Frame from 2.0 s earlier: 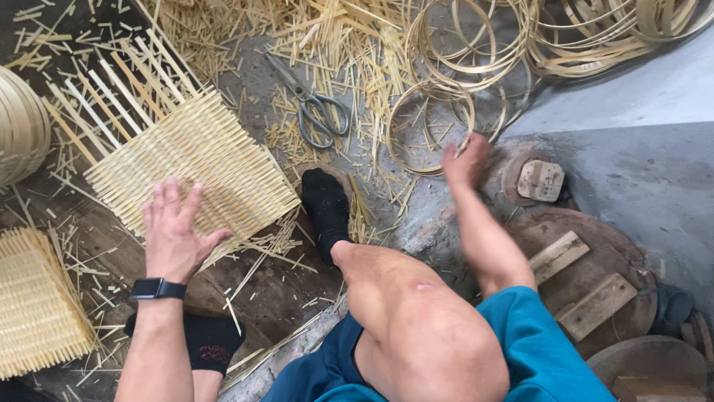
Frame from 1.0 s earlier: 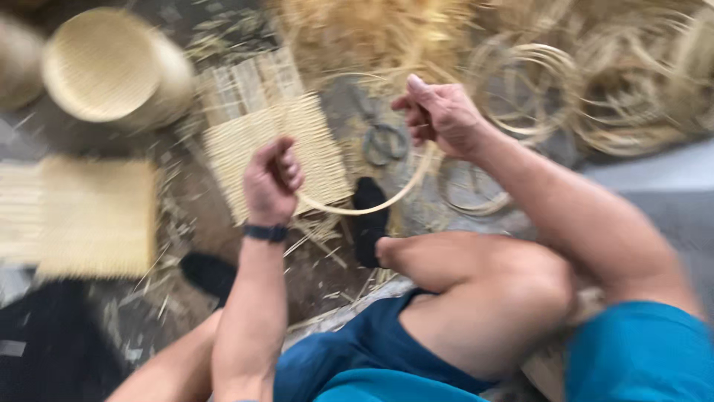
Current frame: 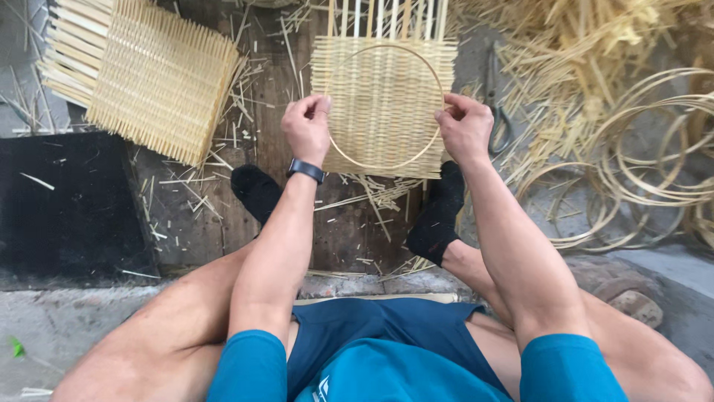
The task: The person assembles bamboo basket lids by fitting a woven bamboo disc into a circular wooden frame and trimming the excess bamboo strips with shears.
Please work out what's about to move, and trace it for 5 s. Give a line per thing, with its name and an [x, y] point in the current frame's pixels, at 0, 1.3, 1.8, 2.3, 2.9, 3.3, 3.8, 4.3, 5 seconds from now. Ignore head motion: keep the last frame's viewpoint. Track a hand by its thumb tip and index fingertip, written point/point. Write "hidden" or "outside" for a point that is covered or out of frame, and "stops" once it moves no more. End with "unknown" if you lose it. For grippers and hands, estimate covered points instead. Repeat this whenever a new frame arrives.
thin bamboo hoop: [384, 106] [379, 108] [380, 106] [401, 98] [391, 112] [383, 95] [397, 128] [395, 116] [387, 124]
woven bamboo mat: [383, 107] [383, 107] [383, 107] [403, 96] [391, 110] [383, 95] [398, 123] [395, 113] [388, 123]
large metal shears: [493, 106] [493, 106] [493, 106] [493, 106] [493, 106] [493, 106] [493, 106] [489, 118] [483, 125]
left hand: [323, 94]/[317, 97] [325, 103]/[320, 101] [329, 98]/[318, 92] [397, 41]/[395, 38] [390, 36]/[383, 47] [405, 64]/[391, 37] [381, 188]/[392, 182] [415, 151]/[396, 88] [405, 146]/[389, 85]
right hand: [437, 113]/[441, 99] [432, 111]/[440, 104] [425, 115]/[437, 93] [360, 159]/[362, 114] [409, 43]/[402, 53] [584, 39]/[574, 34] [497, 166]/[503, 157] [482, 154]/[494, 140] [459, 154]/[465, 157]

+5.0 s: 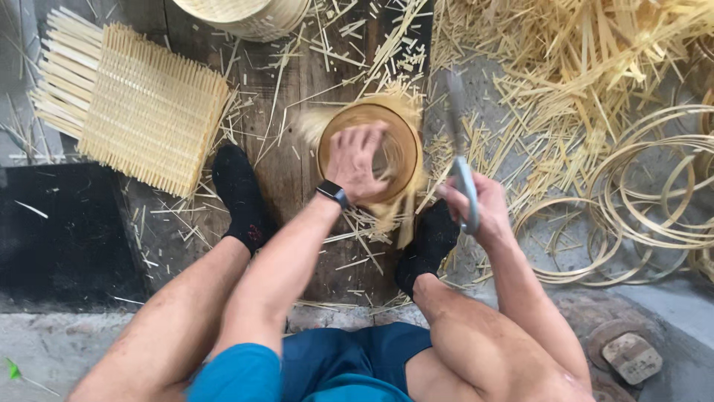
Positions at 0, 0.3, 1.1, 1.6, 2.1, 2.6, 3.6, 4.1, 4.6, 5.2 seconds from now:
large metal shears: [461, 162] [487, 150] [439, 166] [440, 149] [447, 150] [447, 156] [445, 156] [438, 152] [426, 138] [439, 148]
left hand: [388, 174]/[370, 115] [395, 187]/[356, 124] [398, 175]/[374, 128] [398, 187]/[388, 133] [389, 199]/[405, 156] [408, 187]/[363, 132] [357, 130]/[278, 78] [378, 166]/[325, 101] [378, 186]/[353, 135] [361, 188]/[383, 135]
right hand: [437, 190]/[445, 192] [440, 185]/[446, 183] [438, 188]/[462, 173] [451, 165]/[469, 155] [463, 162]/[475, 156] [456, 168]/[467, 164] [446, 176]/[474, 159] [453, 162]/[454, 154] [454, 166]/[460, 148] [460, 176]/[466, 157]

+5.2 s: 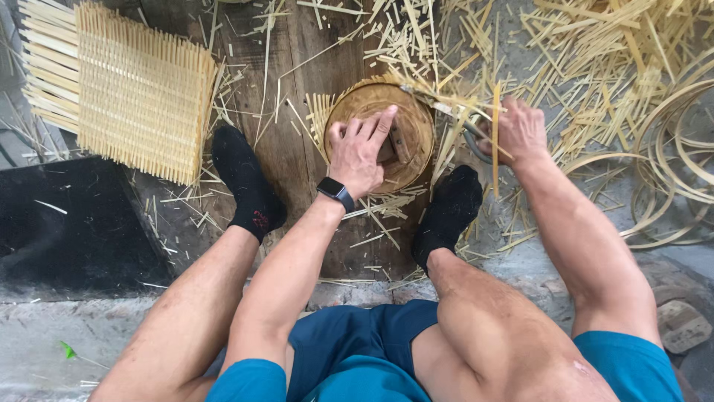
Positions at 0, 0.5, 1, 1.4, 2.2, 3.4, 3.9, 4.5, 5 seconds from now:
thin bamboo hoop: [379, 136] [379, 134] [380, 130] [380, 132] [381, 135] [388, 142] [393, 148] [386, 148] [392, 148]
woven bamboo mat: [377, 134] [379, 132] [380, 128] [380, 130] [381, 135] [388, 142] [393, 148] [386, 148] [392, 148]
round wooden mold with handle: [380, 137] [380, 134] [381, 132] [381, 134] [382, 136] [388, 145] [392, 150] [385, 150] [391, 149]
large metal shears: [457, 112] [454, 109] [460, 109] [461, 106] [481, 90] [553, 92] stops
left hand: [371, 164]/[390, 104] [413, 159]/[352, 99] [400, 165]/[378, 92] [414, 167]/[393, 98] [375, 182]/[416, 139] [381, 85]/[371, 83] [398, 95]/[386, 93] [339, 125]/[325, 120] [343, 147]/[339, 143]
right hand: [482, 142]/[488, 119] [487, 128]/[495, 109] [472, 127]/[490, 105] [480, 116]/[490, 107] [502, 118]/[515, 119] [451, 147]/[460, 148] [440, 141]/[444, 137] [458, 130]/[472, 126] [441, 147]/[443, 148]

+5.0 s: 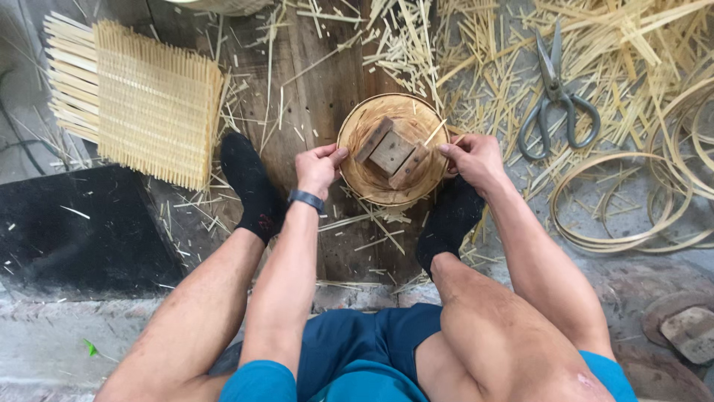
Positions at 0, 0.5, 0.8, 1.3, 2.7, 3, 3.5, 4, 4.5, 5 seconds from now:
thin bamboo hoop: [394, 150] [390, 119] [379, 140] [393, 135] outside outside outside outside stops
woven bamboo mat: [394, 150] [390, 119] [376, 140] [388, 133] outside outside outside stops
round wooden mold with handle: [393, 151] [390, 120] [387, 143] [404, 138] [519, 105] [518, 106] [518, 111] [438, 112] [393, 119] [393, 109]
woven bamboo mat: [157, 105] [157, 105] [157, 105] [157, 105] [157, 105] [157, 105] [157, 105] [157, 105] [144, 96] [7, 102]
left hand: [345, 150]/[342, 146] [367, 166]/[369, 160] [341, 157]/[345, 140] [346, 146]/[359, 134] outside outside outside [359, 97]/[352, 79] [209, 139]/[152, 114] [80, 141]/[31, 112]
right hand: [442, 147]/[444, 148] [427, 148]/[425, 152] [405, 192]/[429, 106] [395, 155]/[446, 121] [493, 119]/[571, 80] [493, 120]/[568, 81] [497, 123]/[567, 85] [487, 110]/[468, 83] [437, 132]/[429, 132] [460, 122]/[452, 124]

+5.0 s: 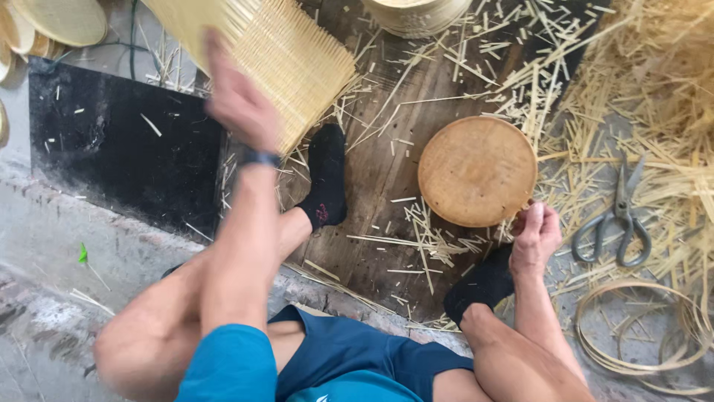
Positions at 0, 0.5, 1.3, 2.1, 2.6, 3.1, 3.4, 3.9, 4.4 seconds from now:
woven bamboo mat: [195, 28] [483, 167] [486, 174] stops
thin bamboo hoop: hidden hidden [636, 321] [681, 313] [621, 345] [595, 325] [566, 363] [588, 242] [512, 236]
left hand: [231, 84]/[215, 45] [438, 213]/[438, 178] [403, 142]/[386, 116] [512, 215]/[514, 191] [638, 320]/[610, 320] [551, 233]/[528, 264] [606, 206]/[557, 276] [497, 165]/[516, 180] [486, 149]/[477, 174]
right hand: [537, 206]/[524, 205] [518, 198]/[524, 188] [576, 302]/[595, 309] outside outside [689, 295]/[706, 295] [579, 293]/[592, 290] outside/[699, 239] [657, 214]/[616, 234]

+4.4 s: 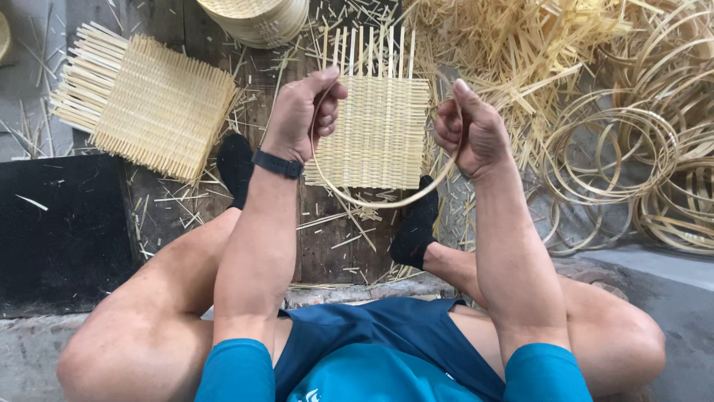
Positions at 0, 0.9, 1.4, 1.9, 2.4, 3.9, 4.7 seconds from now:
woven bamboo mat: [368, 132] [368, 132] [368, 132] [368, 132] [368, 132] [368, 132] [373, 111]
thin bamboo hoop: [385, 140] [354, 81] [360, 88] [374, 114] [351, 123] [353, 127] [367, 121]
left hand: [333, 71]/[337, 95] [266, 78]/[282, 99] [275, 72]/[291, 95] [297, 82]/[310, 103] [304, 116]/[300, 108] [306, 126]/[300, 123] [354, 81]/[357, 81]
right hand: [461, 82]/[449, 110] [436, 112]/[411, 126] [461, 88]/[425, 100] [452, 84]/[437, 110] [400, 117]/[402, 109] [400, 118]/[404, 115] [344, 174]/[337, 137]

